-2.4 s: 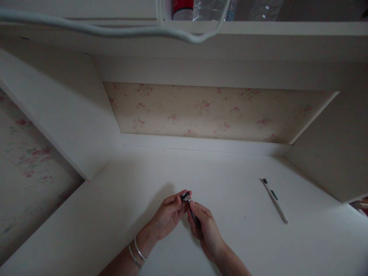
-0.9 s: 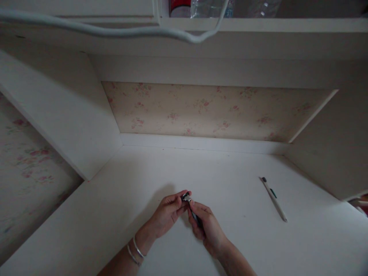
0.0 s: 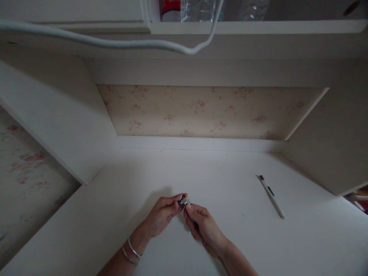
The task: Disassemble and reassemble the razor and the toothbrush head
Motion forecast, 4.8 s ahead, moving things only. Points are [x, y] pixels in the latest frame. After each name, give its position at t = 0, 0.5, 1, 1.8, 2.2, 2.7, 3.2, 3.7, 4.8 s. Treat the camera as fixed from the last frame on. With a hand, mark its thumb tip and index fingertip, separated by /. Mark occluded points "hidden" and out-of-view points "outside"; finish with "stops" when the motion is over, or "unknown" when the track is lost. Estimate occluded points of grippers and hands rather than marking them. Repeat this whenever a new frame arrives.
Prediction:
black and grey razor with green head: [189, 214] [189, 213] [189, 212] [191, 212] [190, 213] [192, 211] [192, 210] [192, 206] [190, 219]
left hand: [179, 203]/[184, 197] [180, 205]/[186, 200] [179, 200]/[185, 195] [179, 197]/[185, 195] [181, 198]/[185, 197] [182, 199]/[186, 195] [178, 193]/[182, 190] [183, 200]/[183, 190] [179, 208]/[187, 197]
right hand: [188, 203]/[187, 218] [187, 204]/[184, 217] [189, 201]/[185, 215] [191, 198]/[188, 216] [188, 199]/[185, 215] [188, 205]/[189, 204] [189, 203]/[191, 202] [187, 205]/[188, 202] [189, 206]/[190, 224]

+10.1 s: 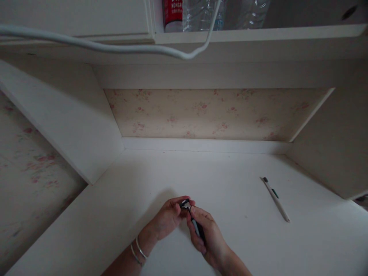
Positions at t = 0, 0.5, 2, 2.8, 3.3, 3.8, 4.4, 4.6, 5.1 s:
left hand: [180, 207]/[187, 198] [179, 205]/[187, 197] [179, 215]/[188, 202] [180, 212]/[186, 199] [179, 211]/[186, 199] stops
right hand: [192, 207]/[189, 220] [191, 206]/[190, 221] [190, 210]/[184, 223] [186, 219]/[181, 219] [188, 218]/[187, 226] [191, 208]/[188, 223] [192, 207]/[189, 221] [192, 207]/[191, 223] [193, 206]/[193, 224]

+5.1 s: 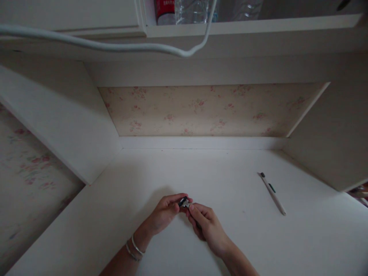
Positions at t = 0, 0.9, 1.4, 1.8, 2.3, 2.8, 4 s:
right hand: [191, 203]/[191, 220] [191, 203]/[190, 219] [190, 203]/[190, 219] [189, 204]/[186, 220] [189, 204]/[187, 219] [190, 204]/[189, 220] [190, 206]/[189, 229]

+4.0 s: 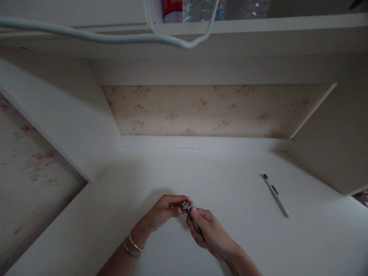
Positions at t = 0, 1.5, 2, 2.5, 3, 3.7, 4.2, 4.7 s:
black and grey razor with green head: [193, 219] [196, 211] [239, 202] [273, 189] [264, 186] [264, 184] [260, 190] [260, 190]
left hand: [181, 212]/[189, 200] [179, 195]/[186, 193] [181, 196]/[187, 195] [183, 198]/[190, 197] unknown
right hand: [193, 206]/[191, 229] [202, 196]/[194, 197] [234, 186]/[230, 187] [259, 186]/[257, 184] [257, 185]/[257, 188] [260, 186]/[259, 188] [252, 183]/[250, 183] [185, 198]/[184, 208]

